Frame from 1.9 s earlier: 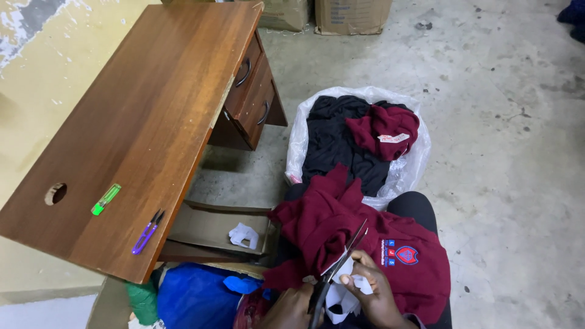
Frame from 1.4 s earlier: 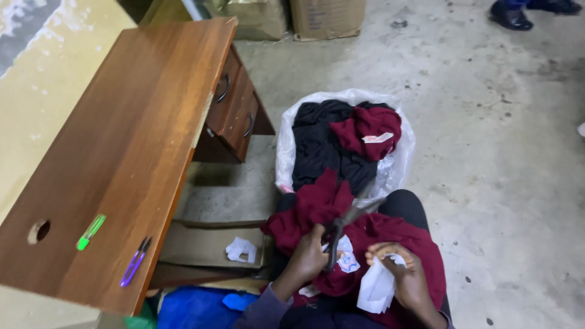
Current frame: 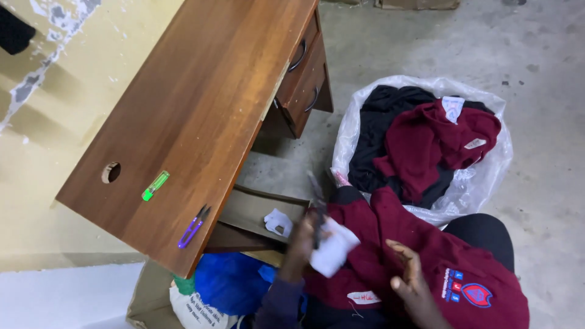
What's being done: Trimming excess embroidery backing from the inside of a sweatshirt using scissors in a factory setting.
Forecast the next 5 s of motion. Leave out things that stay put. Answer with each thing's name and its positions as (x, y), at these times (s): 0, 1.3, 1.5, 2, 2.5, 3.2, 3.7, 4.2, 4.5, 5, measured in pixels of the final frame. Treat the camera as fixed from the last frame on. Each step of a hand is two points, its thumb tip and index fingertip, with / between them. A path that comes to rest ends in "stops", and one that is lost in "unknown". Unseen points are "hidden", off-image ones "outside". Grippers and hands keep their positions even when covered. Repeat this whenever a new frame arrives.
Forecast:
black-handled scissors: (319, 208) (403, 266) (420, 263) (399, 252) (384, 241) (411, 269) (393, 252) (412, 276) (412, 279) (354, 221)
maroon sweatshirt: (439, 270) (427, 264) (395, 242) (419, 264) (418, 264) (431, 251) (430, 246) (431, 252) (431, 250) (420, 259)
white embroidery backing piece: (334, 247) (295, 239) stops
white embroidery backing piece: hidden hidden hidden hidden hidden hidden hidden hidden outside (437, 315)
left hand: (331, 232)/(327, 221) (423, 316)/(421, 291) (442, 317)/(433, 290) (412, 317)/(410, 293) (398, 293)/(393, 276) (423, 325)/(401, 287) (399, 290)/(390, 275) outside/(422, 306) outside/(427, 324) (379, 269)/(378, 249)
right hand: (396, 278)/(394, 248) (485, 277)/(483, 278) (450, 294)/(439, 272) (477, 285)/(472, 276) (431, 325)/(412, 301) (398, 313)/(395, 282) (405, 325)/(407, 267) (390, 311)/(390, 317) (405, 319)/(405, 326) (463, 320)/(443, 306)

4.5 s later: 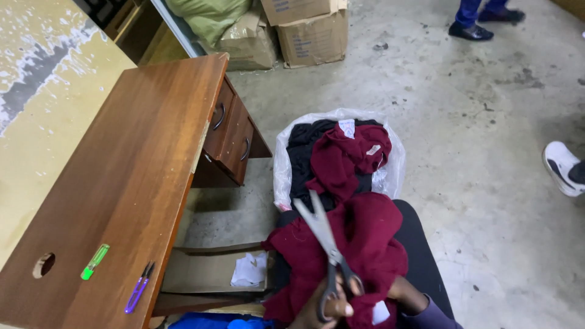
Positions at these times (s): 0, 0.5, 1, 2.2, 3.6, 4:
black-handled scissors: (334, 256) (282, 228) (311, 229) (309, 219) (358, 293) (357, 285)
maroon sweatshirt: (364, 239) (351, 247) (360, 271) (353, 220) (338, 232) (325, 238)
white embroidery backing piece: (380, 313) (359, 278) (364, 244) (360, 269) (395, 227) (375, 231)
left hand: (348, 312)/(356, 290) (312, 260)/(309, 245) (322, 263)/(321, 250) (335, 249)/(329, 240) (358, 324)/(348, 299) (358, 322)/(347, 296)
right hand: (360, 306)/(362, 313) (374, 272)/(363, 270) (409, 238)/(398, 234) (380, 278)/(363, 258) (396, 247)/(386, 245) (378, 252)/(376, 247)

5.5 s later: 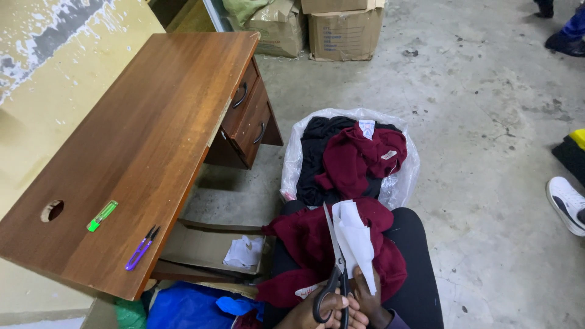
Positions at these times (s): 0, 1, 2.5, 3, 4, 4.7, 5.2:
black-handled scissors: (340, 263) (321, 277) (348, 288) (334, 280) (332, 294) (336, 285) (324, 282)
maroon sweatshirt: (315, 238) (337, 232) (345, 238) stops
white embroidery backing piece: (355, 239) (377, 261) (396, 276) (395, 275) (389, 278) (367, 287) (371, 292)
left hand: (347, 298)/(359, 305) (285, 273)/(287, 268) (331, 312)/(331, 305) (304, 296)/(304, 288) (309, 323)/(308, 317) (317, 316)/(324, 306) (288, 292)/(293, 286)
right hand: (354, 269)/(354, 277) (363, 264)/(366, 241) (388, 277)/(382, 265) (391, 279)/(387, 263) (377, 277)/(376, 258) (356, 290)/(361, 270) (381, 276)/(361, 275)

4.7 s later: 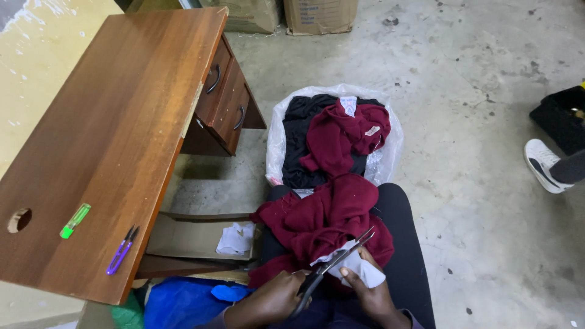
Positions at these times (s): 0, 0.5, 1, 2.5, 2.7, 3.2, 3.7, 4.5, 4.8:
black-handled scissors: (325, 267) (314, 264) (321, 280) (321, 274) (318, 272) (309, 230) (238, 217) (218, 215) (228, 223)
maroon sweatshirt: (331, 218) (330, 218) (342, 219) (328, 223) (332, 215) (332, 215) (332, 215) (333, 223) (345, 191)
white embroidery backing piece: (356, 265) (360, 270) (400, 275) (343, 273) (340, 286) (341, 273) (252, 228) (248, 254) (248, 254)
left hand: (308, 299)/(315, 288) (279, 277)/(283, 271) (286, 298)/(290, 285) (301, 307)/(297, 300) (307, 306)/(307, 307) (325, 277)/(333, 259) (249, 230)/(241, 224) (225, 228)/(219, 229) (240, 228)/(238, 233)
right hand: (345, 270)/(350, 250) (370, 253)/(350, 254) (396, 253)/(401, 258) (339, 274)/(337, 272) (335, 281)/(331, 260) (334, 258)/(327, 251) (327, 257)/(325, 239) (362, 227)/(365, 232) (394, 156)/(384, 148)

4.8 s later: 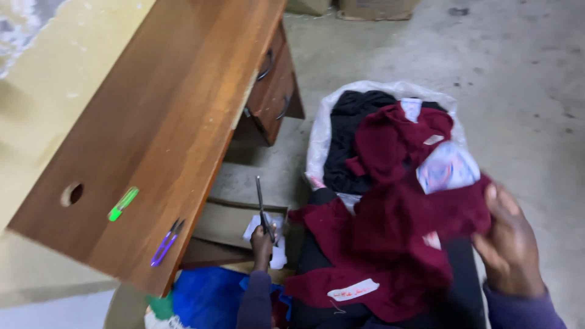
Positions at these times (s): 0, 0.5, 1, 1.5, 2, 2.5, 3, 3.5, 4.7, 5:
black-handled scissors: (263, 218) (276, 205) (310, 210) (339, 247) (374, 243) (385, 260) (375, 267) (335, 221) (351, 219) (365, 220)
maroon sweatshirt: (411, 215) (423, 152) stops
maroon sweatshirt: (366, 283) (366, 283) (499, 225) (479, 303) (467, 309) (441, 290) (435, 277) (445, 294) (502, 294) (511, 292)
white embroidery backing piece: hidden hidden hidden hidden hidden hidden hidden (398, 282) (408, 279) (415, 277)
left hand: (275, 224)/(273, 229) (292, 219)/(287, 217) (322, 231)/(320, 228) (355, 270)/(353, 264) (400, 297)/(397, 276) (396, 316)/(401, 299) (387, 288)/(381, 265) (361, 251)/(354, 244) (376, 254)/(376, 241) (385, 252)/(376, 240)
right hand: (488, 188)/(470, 173) (409, 190)/(410, 178) (574, 265)/outside (452, 265)/(466, 235) (429, 288)/(399, 261) (378, 285)/(378, 275) (400, 256)/(396, 252) (389, 279)/(388, 279) (450, 252)/(433, 245) (454, 261)/(444, 258)

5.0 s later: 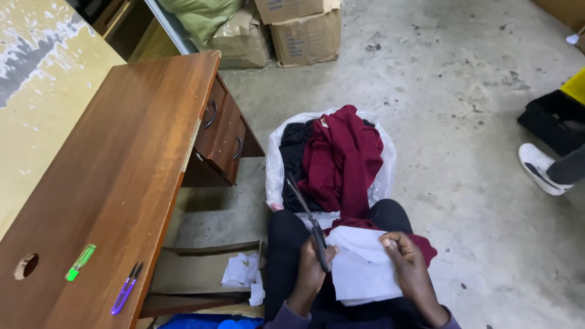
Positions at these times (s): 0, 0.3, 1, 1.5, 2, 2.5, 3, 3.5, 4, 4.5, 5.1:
black-handled scissors: (314, 226) (314, 227) (312, 237) (314, 226) (346, 284) (347, 295) (350, 284) (350, 270) (342, 264) (329, 268) (342, 283)
maroon sweatshirt: (411, 245) (404, 244) (414, 251) (408, 253) (361, 236) (366, 221) (358, 223) (393, 244) (392, 244) (355, 230) (386, 239)
white embroidery backing piece: (364, 265) (360, 270) (359, 242) (355, 247) (401, 221) (403, 219) (387, 223) (368, 236) (360, 241) (373, 256) (322, 240)
left hand: (337, 250)/(328, 242) (337, 253)/(324, 251) (335, 265)/(332, 256) (340, 262)/(341, 244) (341, 313)/(336, 311) (327, 320)/(323, 322) (345, 317)/(336, 309) (353, 301)/(345, 292) (349, 295)/(351, 293) (305, 287)/(305, 277) (313, 294)/(314, 276)
right hand: (388, 241)/(381, 241) (394, 264)/(383, 232) (382, 241)/(388, 227) (353, 290)/(352, 263) (400, 238)/(395, 227) (399, 237)/(405, 227) (387, 242)/(387, 230) (369, 257)/(359, 253) (360, 264)/(351, 268) (403, 230)/(375, 245) (360, 252)/(351, 252)

